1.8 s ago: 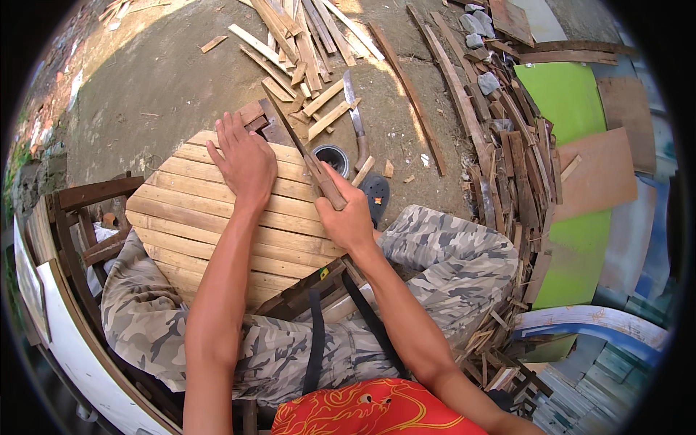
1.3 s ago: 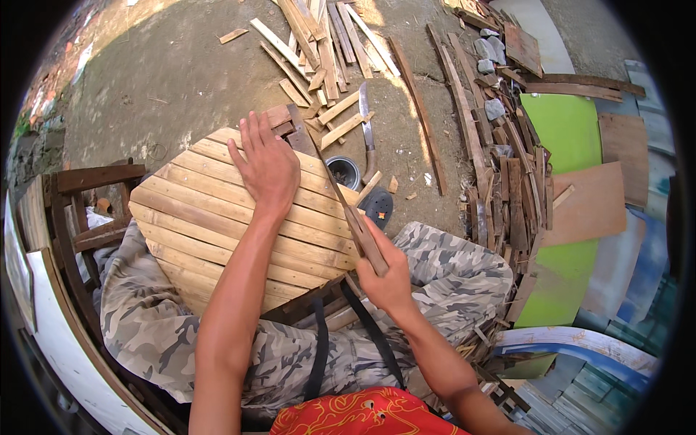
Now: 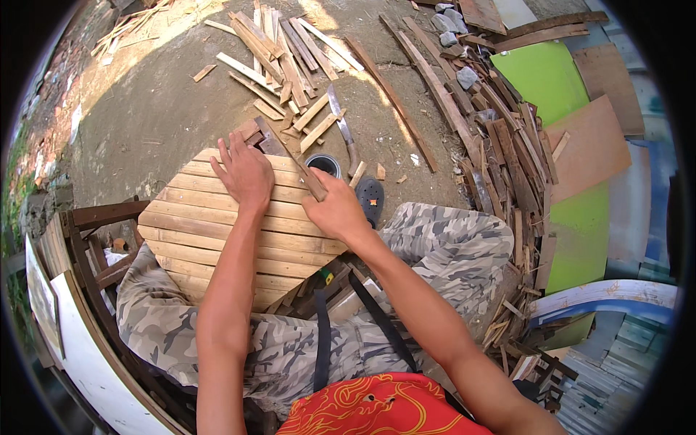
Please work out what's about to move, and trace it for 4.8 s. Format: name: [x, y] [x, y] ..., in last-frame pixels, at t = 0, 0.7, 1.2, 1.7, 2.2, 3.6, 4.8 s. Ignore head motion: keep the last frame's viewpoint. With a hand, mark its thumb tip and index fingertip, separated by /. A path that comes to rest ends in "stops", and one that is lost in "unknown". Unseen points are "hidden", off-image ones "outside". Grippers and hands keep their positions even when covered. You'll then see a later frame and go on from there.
hand saw with wooden handle: [298, 166] [290, 154] [303, 171] [335, 226] [324, 230] [345, 209] [399, 201]
octagonal bamboo slat panel: [239, 226] [245, 227] [237, 229] [247, 226] [256, 228] [241, 228] [249, 225]
left hand: [252, 148]/[237, 134] [245, 148]/[233, 133] [251, 148]/[237, 132] [250, 149]/[236, 134] [243, 157]/[224, 143] [257, 149]/[235, 136] [302, 204]/[287, 176]
right hand: [307, 198]/[311, 168] [292, 189]/[298, 166] [309, 197]/[310, 177] [355, 307]/[361, 248] [347, 321]/[349, 259] [358, 264]/[362, 216] [425, 273]/[428, 238]

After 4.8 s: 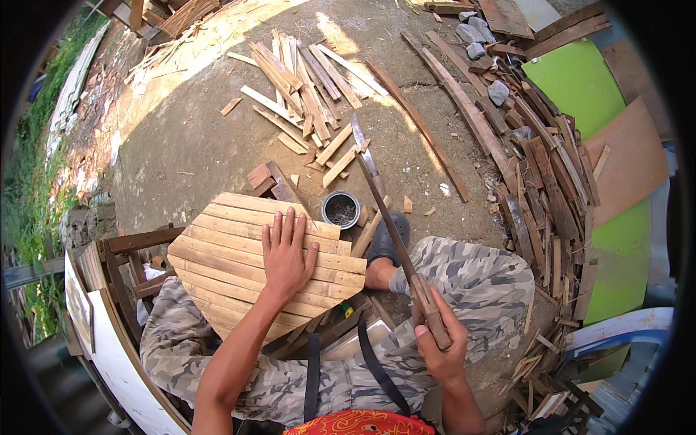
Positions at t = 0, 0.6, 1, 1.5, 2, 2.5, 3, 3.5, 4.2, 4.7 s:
hand saw with wooden handle: [400, 250] [396, 231] [385, 248] [369, 243] [355, 262] [347, 287] [333, 268] [321, 244] [347, 295] [351, 292]
left hand: [315, 244]/[301, 217] [312, 246]/[310, 230] [296, 191]/[286, 189] [363, 277]/[350, 240] [326, 253]/[327, 240] [297, 220]/[273, 196] stops
right hand: [420, 327]/[431, 290] [409, 293]/[420, 255] [398, 299]/[405, 262] [392, 309]/[402, 269] [385, 325]/[392, 285] [373, 350]/[379, 303] [362, 332]/[363, 289] [341, 292]/[342, 252] [368, 353]/[369, 309] [381, 356]/[379, 312]

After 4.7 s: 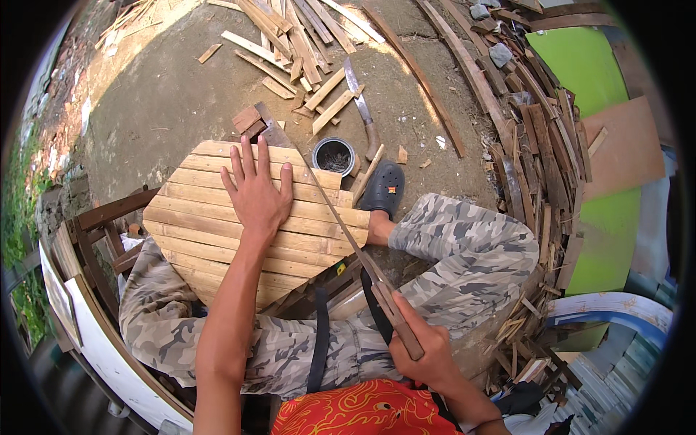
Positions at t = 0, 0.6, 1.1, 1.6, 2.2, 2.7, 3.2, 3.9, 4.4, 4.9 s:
hand saw with wooden handle: [357, 250] [331, 203] [331, 198] [336, 201] [314, 177] [309, 162] [302, 154] [356, 231] [340, 203] [336, 187]
right hand: [392, 322]/[390, 273] [361, 258]/[357, 210] [366, 263]/[361, 211] [369, 265]/[364, 215] [345, 237]/[343, 193] [342, 225]/[339, 180] [329, 213]/[329, 166] [390, 303]/[389, 260] [373, 264]/[369, 219] [367, 250]/[365, 205]

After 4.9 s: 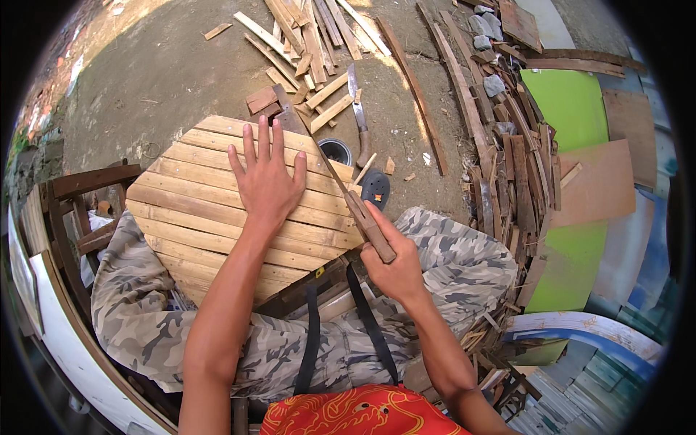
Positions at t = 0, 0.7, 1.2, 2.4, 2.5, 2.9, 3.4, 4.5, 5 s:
hand saw with wooden handle: [343, 188] [332, 171] [376, 221] [369, 246] [357, 212] [371, 244] [375, 255] [372, 248] [377, 256]
right hand: [365, 254]/[370, 209] [356, 227]/[360, 183] [412, 283]/[406, 234] [406, 323]/[408, 273] [380, 270]/[379, 216] [406, 328]/[412, 278] [408, 334]/[412, 291] [403, 315]/[404, 267] [408, 329]/[411, 282]

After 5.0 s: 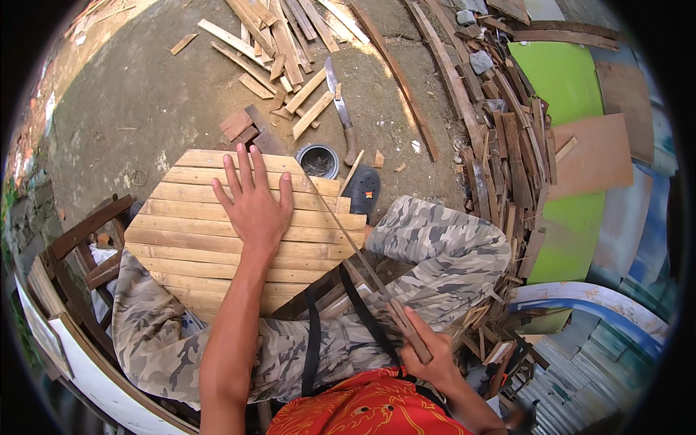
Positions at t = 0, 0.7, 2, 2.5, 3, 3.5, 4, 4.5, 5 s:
hand saw with wooden handle: [368, 266] [330, 204] [344, 220] [332, 197] [330, 197] [319, 183] [318, 175] [314, 171] [313, 168]
octagonal bamboo slat panel: [239, 226] [238, 227] [231, 243] [220, 243] [233, 242] [227, 241] [221, 240] [215, 239] [218, 234]
right hand: [402, 331]/[402, 290] [381, 269]/[374, 235] [374, 275]/[370, 229] [362, 252]/[359, 210] [364, 257]/[362, 219] [352, 236]/[350, 197] [343, 220]/[339, 182] [344, 213]/[340, 176] [350, 218]/[346, 177]

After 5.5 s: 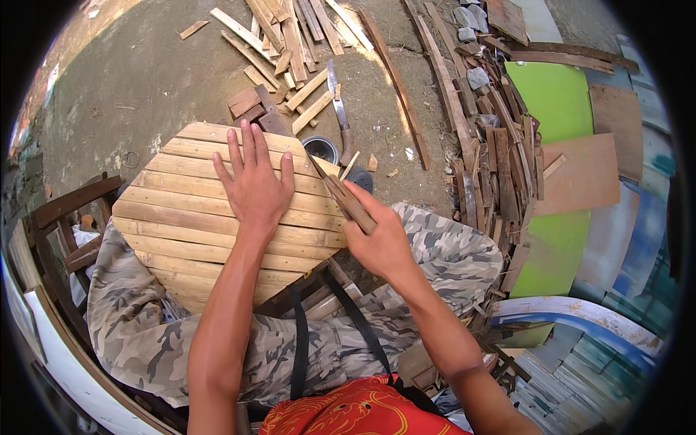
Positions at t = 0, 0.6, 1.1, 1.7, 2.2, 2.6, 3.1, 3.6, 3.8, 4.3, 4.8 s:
hand saw with wooden handle: [333, 187] [406, 225] [383, 192] [392, 193] [380, 203] [352, 194] [342, 178] [363, 198] [450, 221] [413, 178] [380, 181]
octagonal bamboo slat panel: [228, 211] [261, 208] [312, 189] [310, 198] [292, 212] [245, 216] [236, 215] [236, 215] [241, 213] [250, 213] [234, 218]
left hand: [284, 155]/[253, 126] [277, 160]/[256, 130] [281, 176]/[293, 149] [306, 181]/[299, 177] [310, 105]/[300, 106] [287, 177]/[265, 147] [289, 173]/[268, 144] [284, 173]/[275, 147] [293, 176]/[291, 148] [248, 149]/[244, 148] [151, 254]/[149, 269]
right hand: [357, 237]/[354, 193] [418, 290]/[431, 255] [405, 267]/[410, 225] [410, 264]/[415, 223] [395, 263]/[399, 222] [370, 230]/[361, 198] [357, 209]/[346, 172] [384, 230]/[365, 200] [489, 278]/[474, 238] [412, 234]/[421, 198] [355, 243]/[358, 226]

